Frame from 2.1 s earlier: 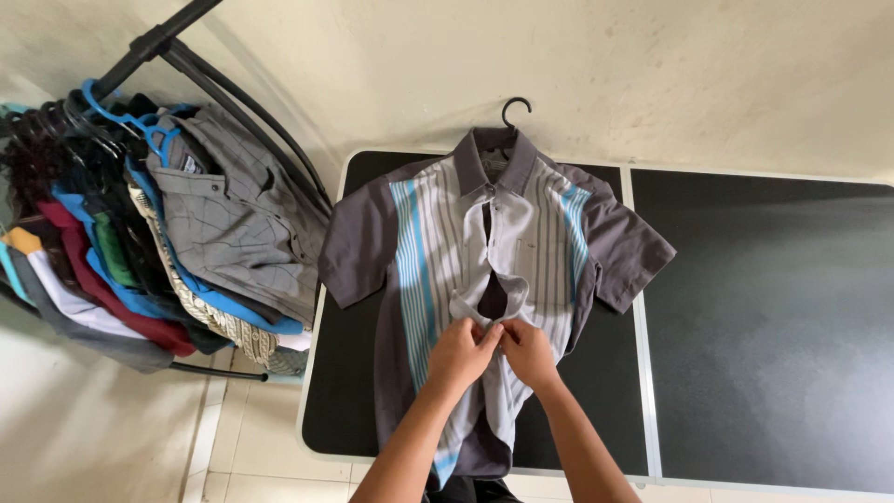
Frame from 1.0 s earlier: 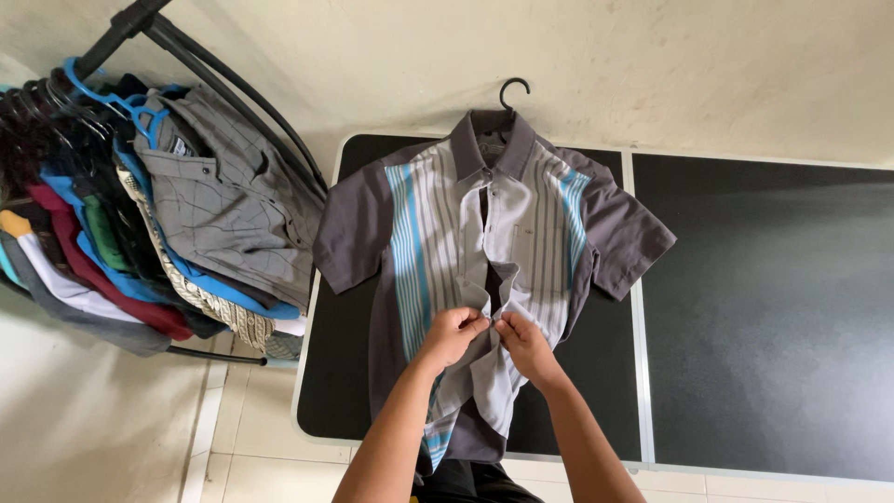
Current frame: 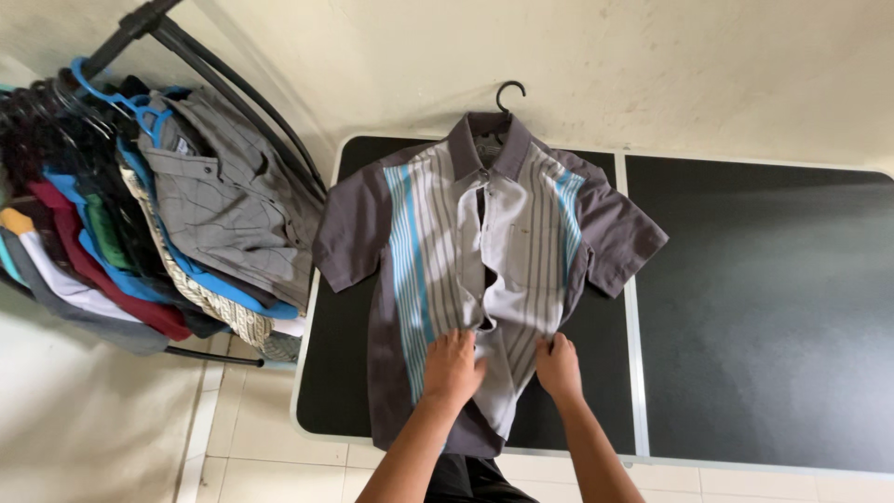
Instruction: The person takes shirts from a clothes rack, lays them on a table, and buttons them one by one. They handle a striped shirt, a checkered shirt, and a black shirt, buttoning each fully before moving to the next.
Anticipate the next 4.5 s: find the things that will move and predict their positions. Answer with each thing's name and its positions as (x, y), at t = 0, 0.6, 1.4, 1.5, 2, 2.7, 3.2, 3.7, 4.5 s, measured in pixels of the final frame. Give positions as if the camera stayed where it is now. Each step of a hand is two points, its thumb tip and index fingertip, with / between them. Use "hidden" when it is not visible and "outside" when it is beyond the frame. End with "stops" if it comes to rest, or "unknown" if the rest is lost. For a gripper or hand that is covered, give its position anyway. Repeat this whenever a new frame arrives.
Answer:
grey checkered shirt: (233, 200) (233, 200) (233, 200) (233, 200) (233, 200) (233, 200) (233, 200) (233, 200) (253, 196)
blue plastic hanger: (143, 115) (143, 115) (143, 115) (143, 115) (143, 115) (143, 115) (143, 115) (143, 115) (177, 119)
left hand: (482, 358)/(470, 335) (461, 343)/(465, 325) (467, 392)/(437, 355) (470, 396)/(440, 356) (461, 451)/(442, 376) (428, 444)/(414, 385) (339, 375)/(315, 334) (179, 303)/(146, 280) (139, 206)/(114, 189)
right hand: (540, 338)/(550, 344) (541, 343)/(554, 344) (499, 375)/(502, 370) (508, 380)/(510, 377) (556, 418)/(559, 425) (568, 422)/(589, 422) (371, 339)/(380, 327) (201, 262)/(211, 254) (134, 176)/(167, 182)

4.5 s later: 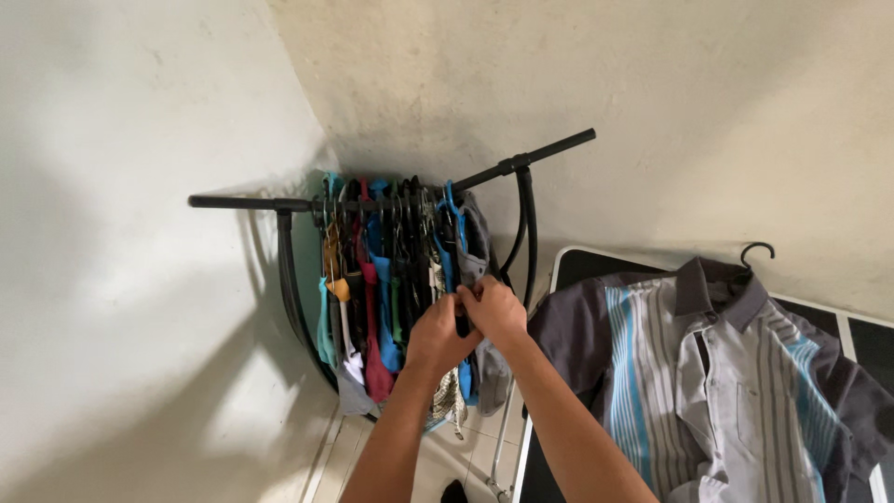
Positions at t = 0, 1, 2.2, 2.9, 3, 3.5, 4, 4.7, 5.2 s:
grey checkered shirt: (482, 293) (505, 291) (458, 457) outside outside outside outside (693, 470) (661, 451)
blue plastic hanger: (457, 221) (521, 221) (491, 407) outside outside outside (828, 497) (776, 328) (728, 335)
left hand: (480, 328)/(458, 306) (504, 330)/(496, 316) outside/(421, 499) outside outside outside outside (683, 355)/(671, 338) (657, 341)/(651, 324)
right hand: (463, 290)/(478, 296) (514, 317)/(520, 321) (543, 452)/(552, 443) outside outside outside outside (883, 397)/(888, 384) (800, 377)/(799, 371)

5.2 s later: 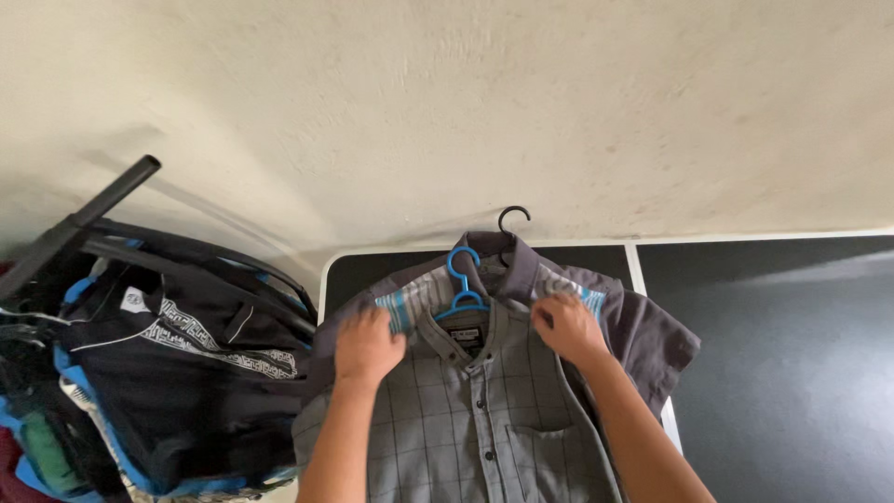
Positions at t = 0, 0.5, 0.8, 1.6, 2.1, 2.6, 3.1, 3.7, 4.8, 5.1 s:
grey and blue striped shirt: (524, 286) (523, 302) (523, 298) (529, 299) (529, 300) (532, 301) (571, 299) (584, 320) stops
black plastic hanger: (504, 245) (504, 243) (509, 242) (539, 251) (542, 248) (539, 251) (499, 253) (436, 290) (573, 502) (619, 489)
grey checkered shirt: (475, 412) (470, 441) stops
left hand: (396, 334)/(385, 318) (456, 269)/(457, 252) (474, 277)/(459, 237) (442, 257)/(446, 245) (442, 278)/(445, 250) (446, 269)/(432, 235) (424, 272)/(417, 275) (329, 344)/(335, 351) outside outside
right hand: (536, 317)/(537, 310) (493, 265)/(493, 242) (495, 258)/(497, 243) (527, 255)/(523, 245) (538, 249)/(534, 238) (534, 253)/(530, 244) (491, 248)/(491, 224) (468, 329)/(490, 246) outside/(654, 484) outside/(689, 464)

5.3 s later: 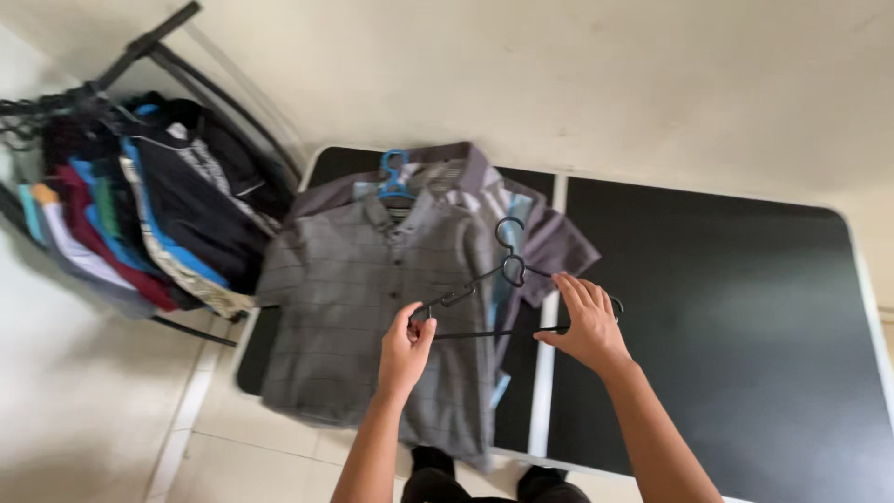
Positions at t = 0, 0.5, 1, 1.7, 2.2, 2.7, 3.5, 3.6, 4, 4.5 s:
black plastic hanger: (511, 295) (629, 307) (641, 313) (642, 317) (655, 311) stops
grey checkered shirt: (384, 319) (384, 319) (384, 319) (384, 319) (384, 319) (384, 319) (384, 319) (412, 305) (413, 300) (417, 257)
blue plastic hanger: (394, 186) (394, 186) (394, 186) (394, 186) (394, 186) (394, 186) (394, 186) (394, 186) (404, 197) (428, 136)
left hand: (433, 321)/(420, 305) (567, 321)/(550, 297) (594, 338)/(579, 306) (587, 344)/(579, 321) (515, 329)/(512, 312) (401, 306)/(392, 285) (343, 247)/(342, 220) (347, 239)/(338, 216) (350, 238)/(342, 225) (356, 167)/(351, 161)
right hand: (540, 338)/(557, 274) (656, 344)/(677, 289) (662, 347)/(680, 301) (659, 347)/(669, 308) (572, 319)/(580, 290) (476, 294)/(489, 271) (474, 234)/(493, 219) (475, 238)/(492, 225) (483, 227)/(491, 227) (506, 174)/(516, 173)

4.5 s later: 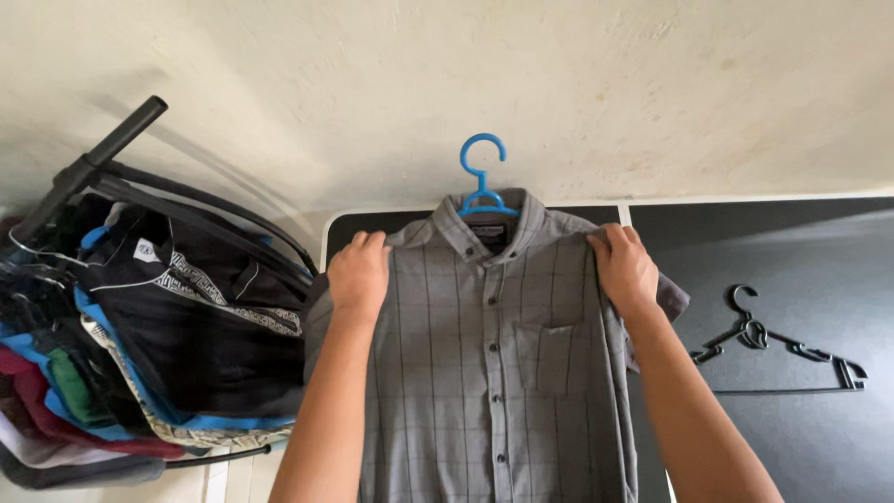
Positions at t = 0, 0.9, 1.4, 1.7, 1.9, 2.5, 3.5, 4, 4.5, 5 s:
grey checkered shirt: (489, 356) (480, 332) (484, 332) (485, 331) (485, 329) (488, 335) (483, 340) (483, 341) (485, 348) (489, 353)
left hand: (389, 249)/(381, 241) (461, 272)/(464, 240) (471, 264)/(480, 243) (480, 257)/(480, 252) (483, 263)/(481, 256) (480, 251)/(478, 251) (468, 259)/(473, 252) (477, 294)/(468, 287) (481, 290)/(477, 287) (477, 292)/(476, 291)
right hand: (593, 237)/(602, 232) (490, 260)/(493, 242) (483, 263)/(492, 258) (492, 260)/(504, 255) (493, 262)/(508, 255) (494, 263)/(508, 260) (489, 287)/(497, 290) (494, 288)/(496, 290) (492, 291)/(498, 302) (490, 295)/(495, 305)

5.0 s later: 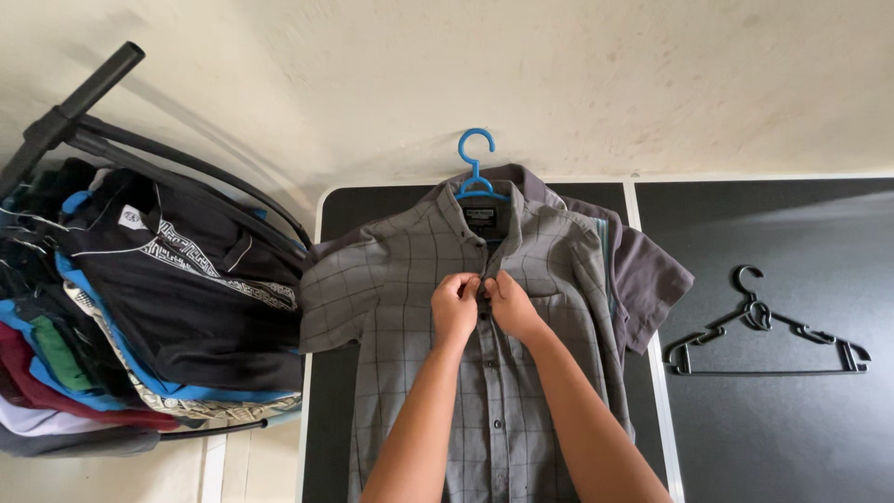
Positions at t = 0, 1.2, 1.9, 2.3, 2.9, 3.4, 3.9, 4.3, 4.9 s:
grey checkered shirt: (486, 342) (484, 356) (487, 356) (489, 354) (489, 354) (485, 369) stops
left hand: (474, 278)/(474, 277) (467, 282)/(464, 283) (482, 323)/(478, 320) (475, 317)/(474, 315) (464, 314)/(463, 312) (476, 346)/(464, 354) (485, 366)/(481, 362) (490, 376)/(486, 367) (490, 375)/(488, 370)
right hand: (488, 281)/(493, 291) (480, 325)/(489, 320) (494, 323)/(497, 319) (489, 325)/(492, 319) (493, 331)/(510, 329) (499, 368)/(503, 366) (501, 365)/(503, 360) stops

